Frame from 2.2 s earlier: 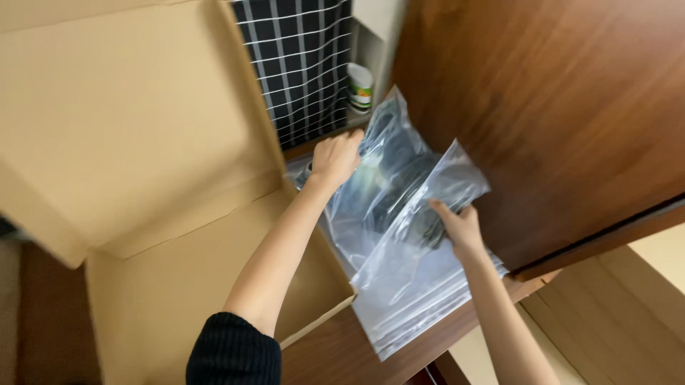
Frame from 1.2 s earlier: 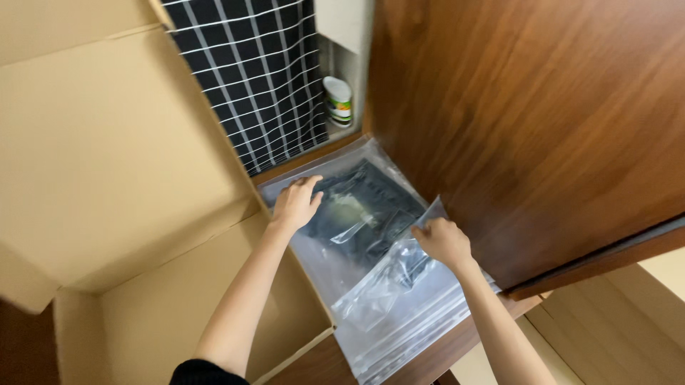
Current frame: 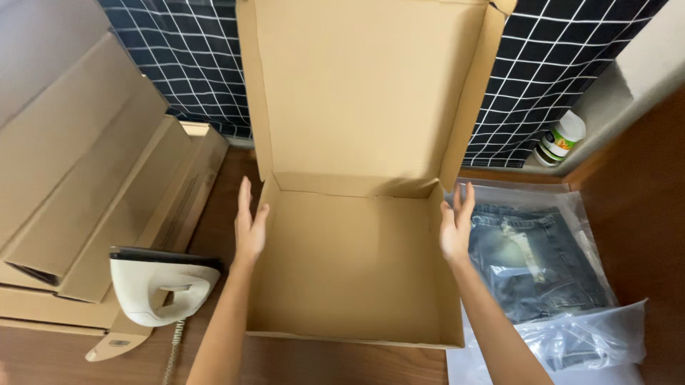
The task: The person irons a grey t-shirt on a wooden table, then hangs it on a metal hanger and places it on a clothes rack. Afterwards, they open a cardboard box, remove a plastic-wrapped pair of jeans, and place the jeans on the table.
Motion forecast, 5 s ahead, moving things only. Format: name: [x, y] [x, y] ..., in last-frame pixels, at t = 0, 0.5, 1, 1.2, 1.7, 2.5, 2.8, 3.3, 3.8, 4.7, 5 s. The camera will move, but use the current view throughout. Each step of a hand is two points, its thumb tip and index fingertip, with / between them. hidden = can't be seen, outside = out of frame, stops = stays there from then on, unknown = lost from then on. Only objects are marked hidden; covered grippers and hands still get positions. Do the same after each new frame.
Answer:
brown cardboard box: [356, 203] [355, 201] [355, 196] [355, 197] [348, 246] [347, 266] [352, 268] [354, 270] [350, 270] stops
left hand: [265, 211]/[244, 183] [269, 217]/[248, 183] [252, 208]/[255, 185] [243, 209]/[259, 194] [236, 217]/[240, 234] [229, 280]/[237, 284] [223, 291]/[250, 269] [248, 264]/[254, 277] [253, 263]/[252, 257] [260, 291]/[249, 267] [260, 267]/[253, 254]
right hand: [448, 211]/[472, 189] [453, 209]/[464, 190] [477, 207]/[454, 194] [481, 208]/[453, 200] [465, 216]/[459, 207] [473, 203]/[451, 193] [467, 201]/[449, 192] [454, 204]/[444, 193] [443, 211]/[445, 193] [441, 216]/[443, 195] [439, 215]/[452, 202]

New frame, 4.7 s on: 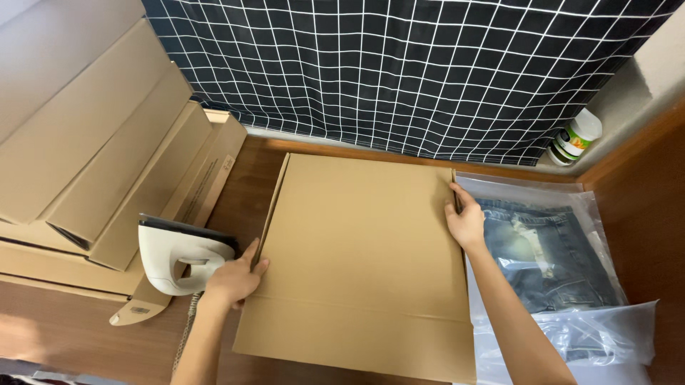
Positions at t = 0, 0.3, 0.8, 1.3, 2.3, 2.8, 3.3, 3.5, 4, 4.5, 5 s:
brown cardboard box: [362, 260] [360, 259] [364, 257] [386, 221] [383, 177] stops
left hand: [273, 269]/[263, 247] [274, 247]/[268, 235] [264, 247]/[268, 245] [248, 218]/[253, 211] [222, 164]/[238, 172] [220, 115]/[229, 74] [260, 136]/[203, 81] [247, 134]/[202, 81] [224, 132]/[219, 86] [225, 131]/[222, 89] [225, 121]/[222, 92]
right hand: [450, 208]/[453, 188] [449, 208]/[463, 196] [458, 204]/[456, 206] [511, 167]/[484, 166] [502, 198]/[485, 185] [608, 115]/[551, 104] [571, 125]/[561, 136] [573, 121]/[556, 129] [557, 118]/[540, 103] [568, 130]/[549, 112] [591, 122]/[547, 103]

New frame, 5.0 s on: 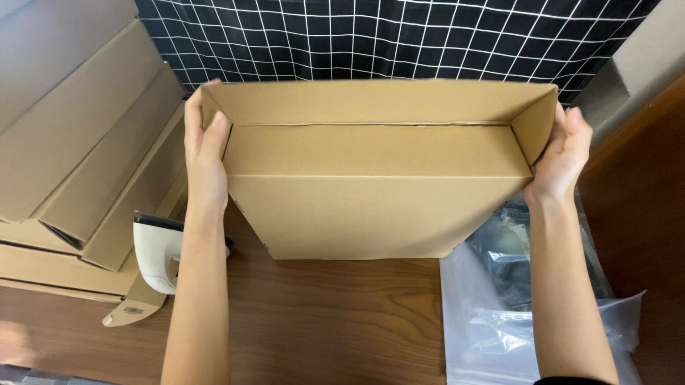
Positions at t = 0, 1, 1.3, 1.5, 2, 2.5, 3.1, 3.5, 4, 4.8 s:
brown cardboard box: [378, 171] [370, 185] [369, 186] [370, 185] [371, 186] [371, 183] [369, 186] [361, 207] [372, 208] outside
left hand: [222, 121]/[220, 92] [223, 150]/[217, 105] [229, 162]/[224, 108] [229, 164]/[234, 111] [229, 157]/[238, 106] [236, 149]/[252, 151] [238, 173]/[259, 185] [259, 227]/[260, 231] [258, 252]/[260, 244] [337, 339]/[343, 328]
right hand: [574, 120]/[533, 102] [538, 153]/[521, 104] [531, 165]/[512, 108] [522, 156]/[497, 115] [512, 147]/[507, 113] [505, 143]/[486, 150] [501, 165]/[478, 168] [472, 219]/[454, 228] [480, 272]/[472, 260] outside

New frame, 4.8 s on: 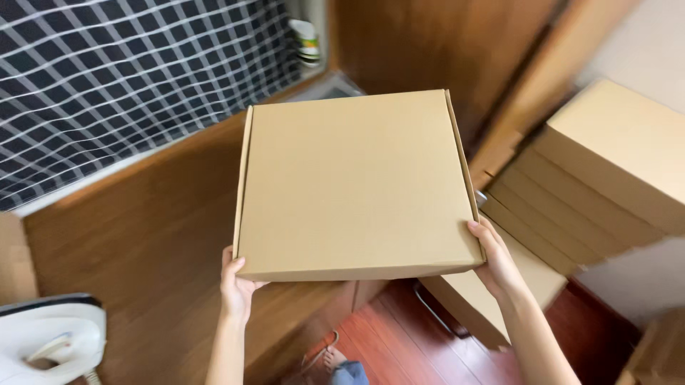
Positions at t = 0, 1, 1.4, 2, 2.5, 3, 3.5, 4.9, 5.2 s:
brown cardboard box: [355, 187] [629, 237] [591, 213] [518, 197] [599, 151] [681, 92] outside [603, 68] [603, 68]
left hand: [243, 267]/[245, 259] [471, 217]/[468, 213] [463, 191]/[459, 191] [411, 202]/[401, 200] [489, 144]/[478, 144] [570, 85]/[559, 91] [583, 73]/[572, 72] [373, 130]/[378, 127] [345, 165]/[348, 167]
right hand: [471, 230]/[461, 222] outside outside/[673, 319] [626, 253]/[606, 261] outside/[681, 232] outside outside [507, 103]/[492, 108] [447, 120]/[440, 125]

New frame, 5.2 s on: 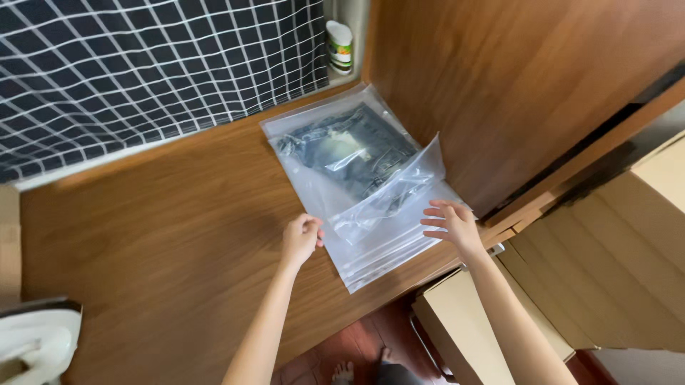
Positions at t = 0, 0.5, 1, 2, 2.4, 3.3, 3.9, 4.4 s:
left hand: [318, 230]/[323, 231] [341, 239]/[342, 252] [351, 229]/[328, 215] [346, 254]/[344, 267] [335, 264]/[340, 275] [336, 255]/[338, 267] [332, 252]/[334, 263] [331, 253]/[334, 263]
right hand: [443, 211]/[435, 210] [400, 166]/[436, 188] [405, 181]/[414, 185] [373, 236]/[368, 242] [336, 269]/[339, 278] [379, 246]/[379, 255] [426, 229]/[422, 238] [446, 214]/[442, 223]

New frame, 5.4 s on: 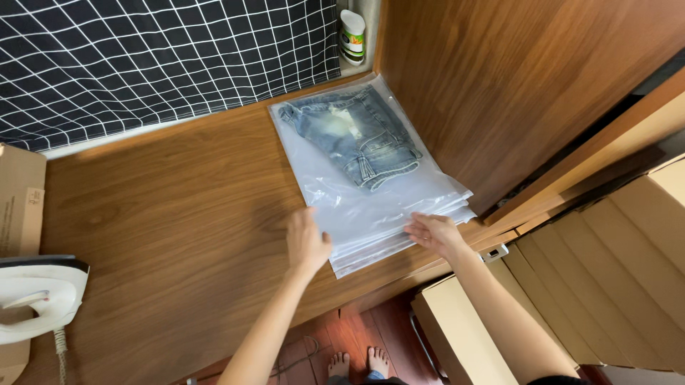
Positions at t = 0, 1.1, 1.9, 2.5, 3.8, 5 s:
folded blue jeans: [353, 136] [353, 136] [353, 136] [349, 141] [397, 187] [431, 198]
clear plastic zip bag: [360, 164] [360, 155] [356, 161] [355, 165] [374, 178] [382, 174]
left hand: [327, 241]/[318, 219] [365, 213]/[360, 212] [325, 219]/[317, 220] [341, 206]/[347, 223] [365, 187]/[369, 198] [372, 181]/[353, 204]
right hand: [415, 221]/[415, 225] [407, 214]/[407, 231] [386, 165]/[382, 184] [375, 172]/[377, 178] [424, 206]/[427, 198] [457, 208]/[454, 191]

